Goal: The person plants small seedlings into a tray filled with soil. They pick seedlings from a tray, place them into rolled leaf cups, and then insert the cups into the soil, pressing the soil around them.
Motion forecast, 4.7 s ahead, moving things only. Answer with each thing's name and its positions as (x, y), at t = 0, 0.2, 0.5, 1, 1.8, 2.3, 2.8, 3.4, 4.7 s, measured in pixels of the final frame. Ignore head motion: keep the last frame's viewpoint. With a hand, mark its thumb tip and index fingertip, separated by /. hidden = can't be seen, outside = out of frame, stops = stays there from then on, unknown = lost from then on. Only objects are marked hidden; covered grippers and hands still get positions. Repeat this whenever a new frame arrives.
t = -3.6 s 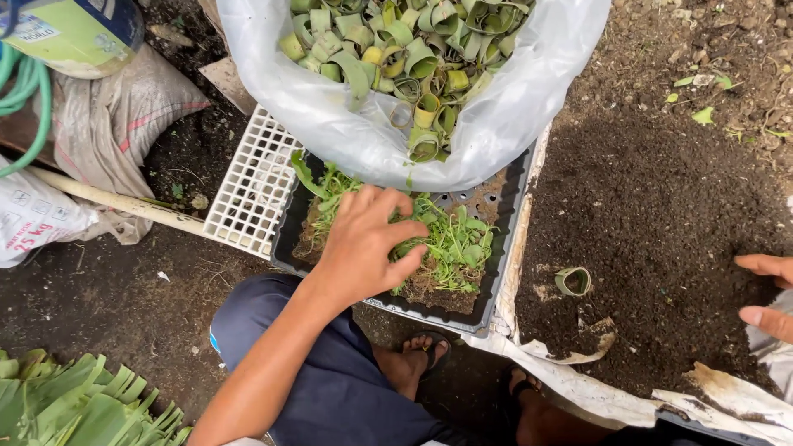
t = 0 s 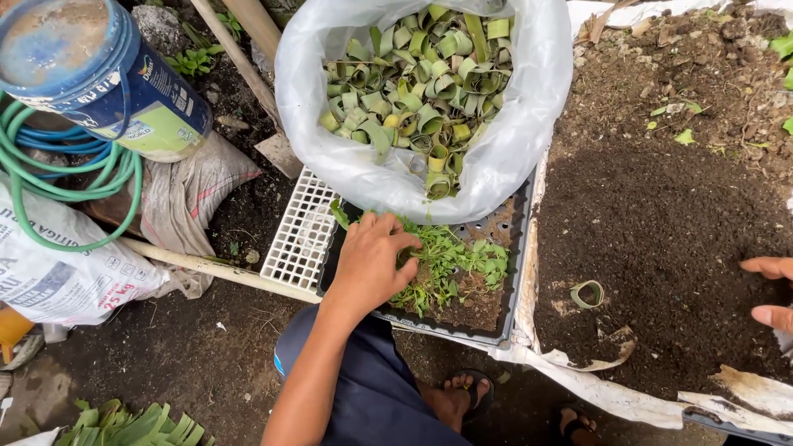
small green seedling: hidden hidden hidden hidden (441, 265) (436, 267) (413, 262) (482, 200) (631, 244)
left hand: (415, 259)/(417, 243) (414, 260)/(416, 246) (414, 242)/(418, 237) (412, 257)/(419, 237) (376, 251)/(378, 239) (365, 246)/(361, 221) (427, 275)/(425, 225) (377, 248)/(355, 217) (632, 262)/(642, 249)

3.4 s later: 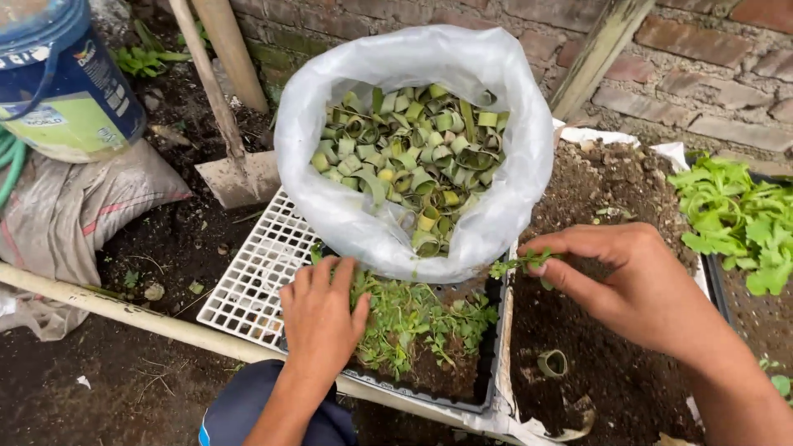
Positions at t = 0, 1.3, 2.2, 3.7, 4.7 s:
small green seedling: (518, 264) (635, 319) (646, 365) (506, 394) (538, 367)
small leafy sprig: hidden hidden (619, 354) (436, 332) hidden
left hand: (368, 295)/(350, 259) (634, 335)/(637, 324) (656, 364)/(652, 357) (452, 333)/(457, 326) (568, 412)/(560, 297)
right hand: (538, 272)/(521, 251) (669, 355)/(645, 352) (648, 387)/(679, 411) (527, 392)/(511, 383) (560, 383)/(548, 377)

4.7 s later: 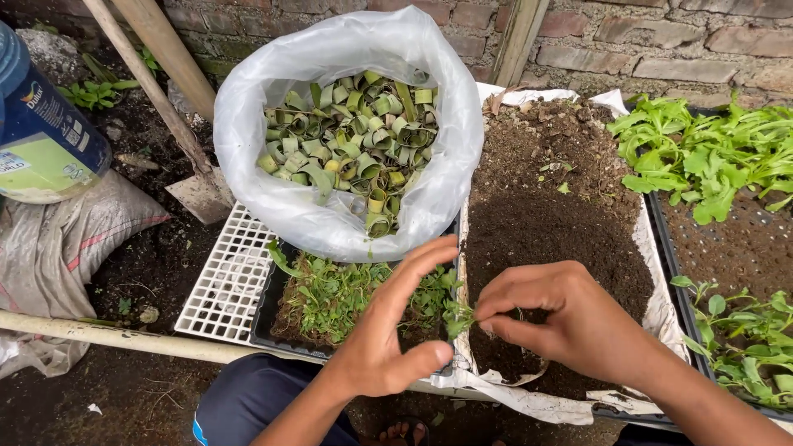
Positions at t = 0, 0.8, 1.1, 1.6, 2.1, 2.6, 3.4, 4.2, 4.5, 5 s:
small green seedling: (458, 318) (538, 276) (515, 296) hidden hidden hidden hidden hidden hidden hidden
left hand: (448, 345)/(459, 251) (563, 276)/(585, 274) (512, 293)/(519, 298) (522, 315)/(529, 313) (518, 310)/(511, 316) (478, 309)/(489, 323) (495, 305)/(495, 313) (492, 306)/(493, 315) (491, 309)/(498, 314) (490, 308)/(503, 309)
right hand: (478, 329)/(468, 326) (572, 292)/(564, 274) (605, 257)/(604, 241) (592, 299)/(588, 268) (592, 298)/(586, 270) (587, 318)/(592, 284) (522, 330)/(515, 289) (533, 342)/(508, 325) (536, 322)/(524, 309) (529, 327)/(524, 300)

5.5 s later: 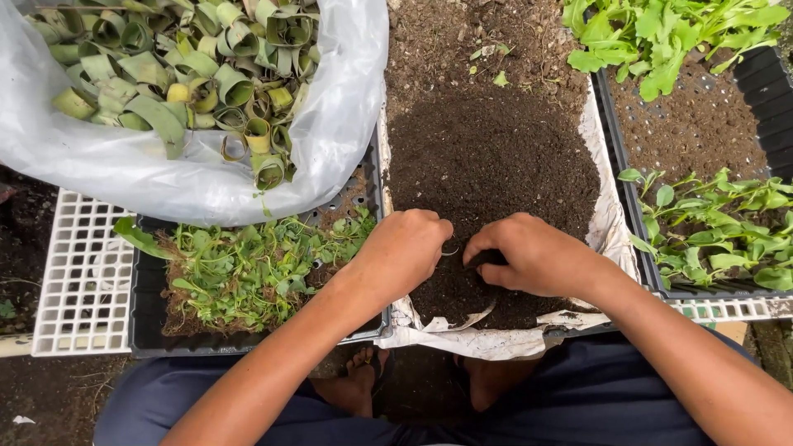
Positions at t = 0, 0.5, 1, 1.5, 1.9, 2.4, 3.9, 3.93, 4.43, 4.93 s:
rolled leaf cup: (447, 244) (447, 244) (447, 244) (447, 244) (447, 244) (447, 244) (460, 258) (460, 258) (456, 264) (456, 240)
left hand: (429, 240)/(442, 240) (426, 236)/(441, 235) (425, 237)/(438, 236) (428, 240)/(438, 245) (428, 241)/(439, 242) (427, 238)/(441, 235) (441, 255)/(447, 260) (441, 256)/(447, 261) (440, 256)/(442, 259) (435, 248)/(449, 233)
right hand: (480, 268)/(466, 262) (493, 256)/(466, 226) (481, 263)/(454, 249) (484, 263)/(451, 252) (485, 265)/(453, 245) (467, 288)/(458, 279) (447, 265)/(439, 234) (448, 265)/(440, 234) (455, 254)/(443, 230) (473, 247)/(453, 205)

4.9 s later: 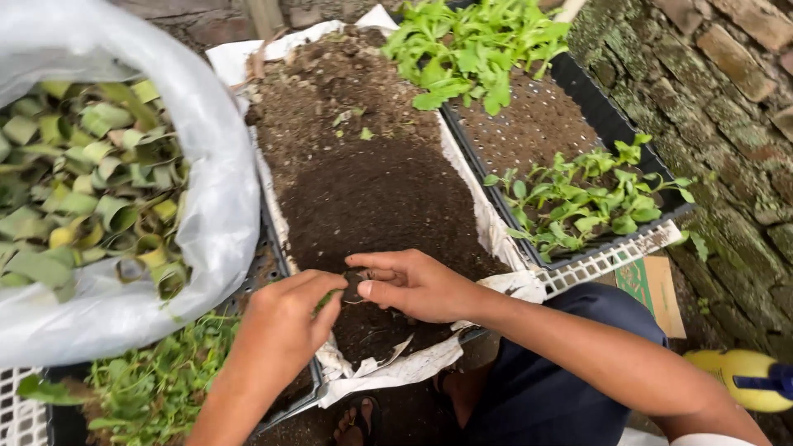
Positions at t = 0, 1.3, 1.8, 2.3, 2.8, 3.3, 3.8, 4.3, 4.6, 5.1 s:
rolled leaf cup: (353, 286) (547, 166) (569, 162) hidden hidden hidden hidden hidden hidden hidden
small green seedling: (328, 297) (555, 156) (579, 152) hidden hidden hidden hidden hidden hidden hidden
left hand: (337, 300)/(345, 282) (550, 160)/(558, 162) (574, 160)/(581, 159) (531, 184)/(537, 176) (260, 279)/(265, 266) (36, 233)/(58, 216) (36, 230)/(34, 222) (2, 236)/outside (39, 231)/(25, 239) (14, 224)/(20, 219)

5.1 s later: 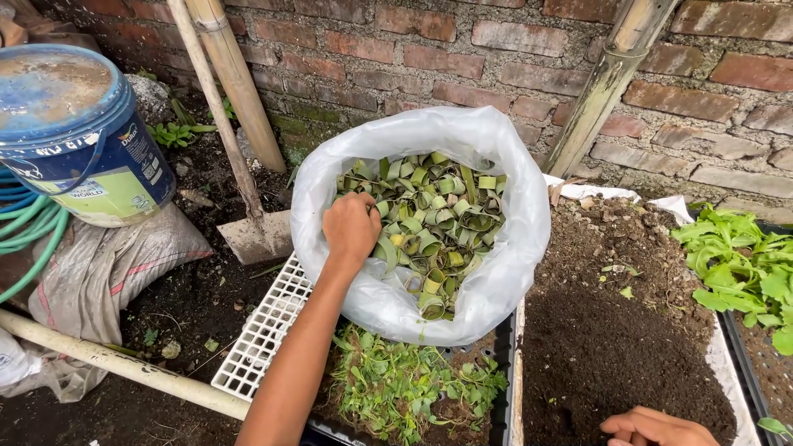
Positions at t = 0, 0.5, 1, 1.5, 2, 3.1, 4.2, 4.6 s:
rolled leaf cup: hidden (518, 315) (691, 420) outside (610, 387) (562, 430) (565, 436) outside
left hand: (371, 210)/(374, 209) (512, 308)/(520, 300) (560, 394)/(577, 378) (500, 377)/(513, 364) (493, 376)/(508, 363) (480, 368)/(496, 357) (370, 349)/(375, 345) (361, 400)/(380, 361)
right hand: (605, 439)/(600, 439) (603, 439)/(605, 395) (664, 442)/(662, 400) outside (608, 402)/(596, 389) (564, 444)/(547, 416) outside/(557, 419) outside/(560, 417)

